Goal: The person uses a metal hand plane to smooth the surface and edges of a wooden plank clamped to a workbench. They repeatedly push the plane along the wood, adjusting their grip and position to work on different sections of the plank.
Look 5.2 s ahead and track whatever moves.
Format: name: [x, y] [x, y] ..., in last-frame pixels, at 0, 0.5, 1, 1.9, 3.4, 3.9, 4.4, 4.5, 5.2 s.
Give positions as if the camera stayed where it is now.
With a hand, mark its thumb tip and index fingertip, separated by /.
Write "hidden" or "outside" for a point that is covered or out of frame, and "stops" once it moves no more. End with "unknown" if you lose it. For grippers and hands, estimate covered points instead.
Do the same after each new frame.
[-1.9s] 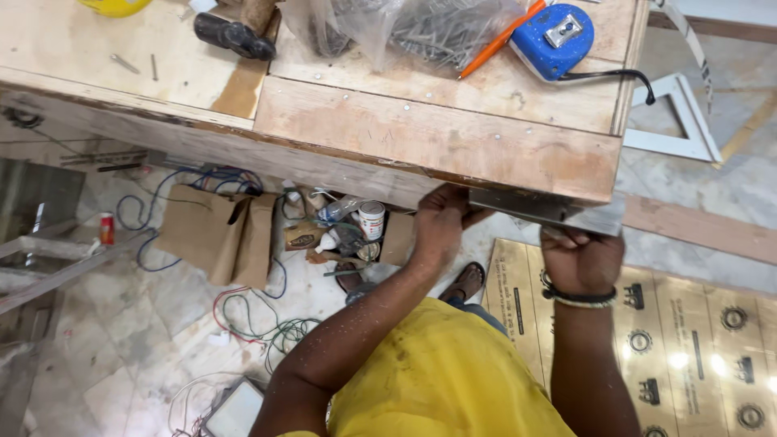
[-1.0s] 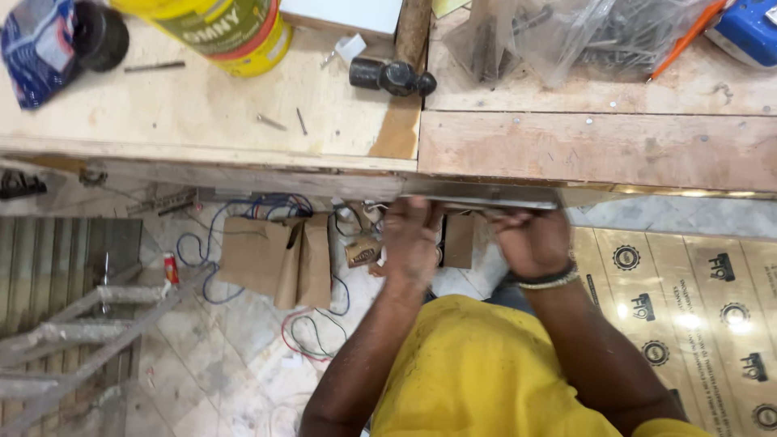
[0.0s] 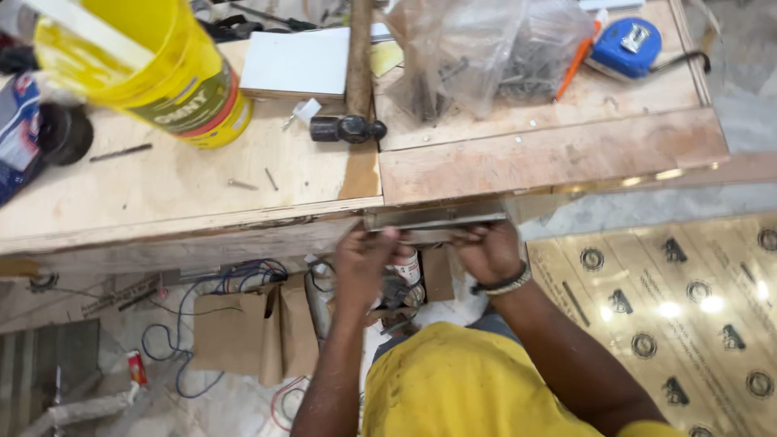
metal hand plane: [435, 221] [435, 222] [574, 213] [526, 218] [581, 210] [463, 228] [448, 230] [523, 225] [477, 237]
left hand: [392, 229]/[396, 225] [390, 229]/[384, 220] [532, 215]/[529, 215] [478, 225]/[478, 224] [535, 218]/[530, 218] [423, 237]/[414, 225] [405, 236]/[393, 229] [471, 233]/[459, 226] [428, 237]/[423, 235]
right hand: [489, 196]/[484, 211] [485, 208]/[489, 220] [622, 196]/[622, 213] [578, 208]/[572, 214] [631, 195]/[639, 207] [515, 218]/[514, 224] [509, 211]/[501, 216] [582, 207]/[572, 214] [536, 230]/[527, 230]

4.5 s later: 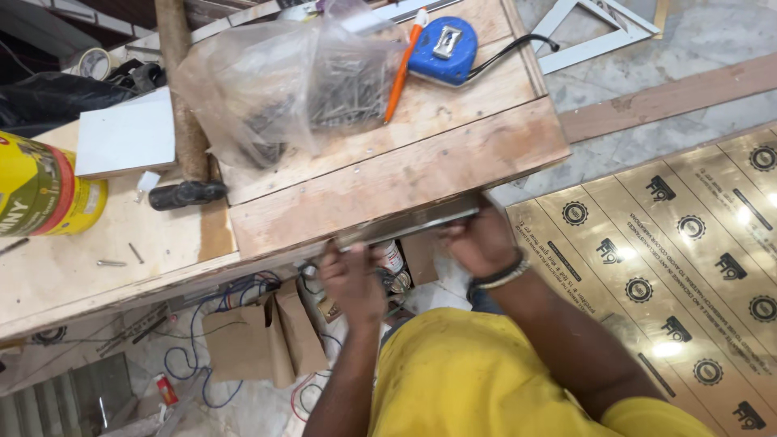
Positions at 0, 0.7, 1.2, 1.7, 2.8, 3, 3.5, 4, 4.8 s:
metal hand plane: [407, 222] [361, 249] [327, 248] [495, 196] [513, 188] [503, 191] [261, 278] [421, 219] [333, 257]
left hand: [354, 246]/[344, 240] [310, 264]/[307, 261] [285, 270]/[278, 260] [446, 224]/[444, 223] [455, 219]/[451, 218] [456, 222]/[453, 219] [216, 299]/[212, 292] [376, 244]/[371, 237] [293, 277]/[291, 270]
right hand: [467, 184]/[454, 197] [422, 224]/[411, 226] [383, 211]/[377, 226] [547, 171]/[548, 183] [563, 165]/[557, 174] [554, 171]/[556, 179] [319, 253]/[317, 252] [485, 189]/[481, 198] [390, 243]/[384, 235]

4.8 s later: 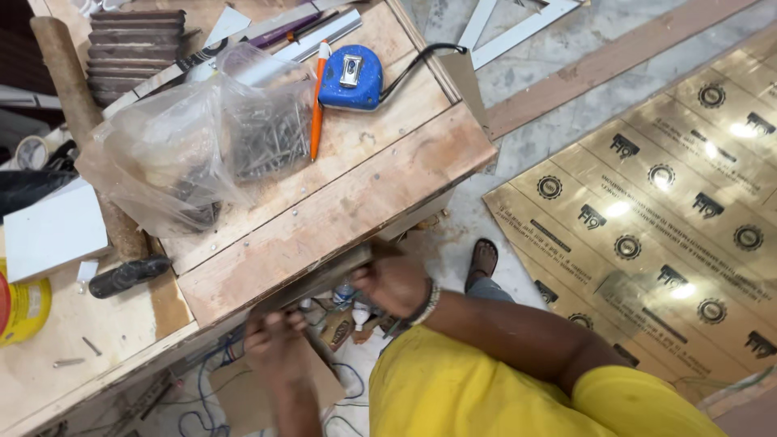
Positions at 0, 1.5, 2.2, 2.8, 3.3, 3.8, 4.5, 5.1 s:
metal hand plane: [316, 279] [514, 257] [519, 247] [515, 223] [462, 250] [461, 283] [346, 239] [211, 275]
left hand: [280, 309]/[278, 301] [367, 258]/[398, 222] [457, 203]/[476, 185] [357, 257]/[378, 233] [218, 334]/[235, 303] [189, 353]/[216, 312] [250, 213]/[233, 208] [274, 177]/[273, 169]
right hand: [370, 253]/[362, 246] [549, 243]/[518, 238] [570, 242]/[518, 225] [551, 196]/[499, 203] [470, 226]/[447, 229] [489, 260]/[456, 253] [382, 248]/[366, 214] [249, 281]/[232, 262]

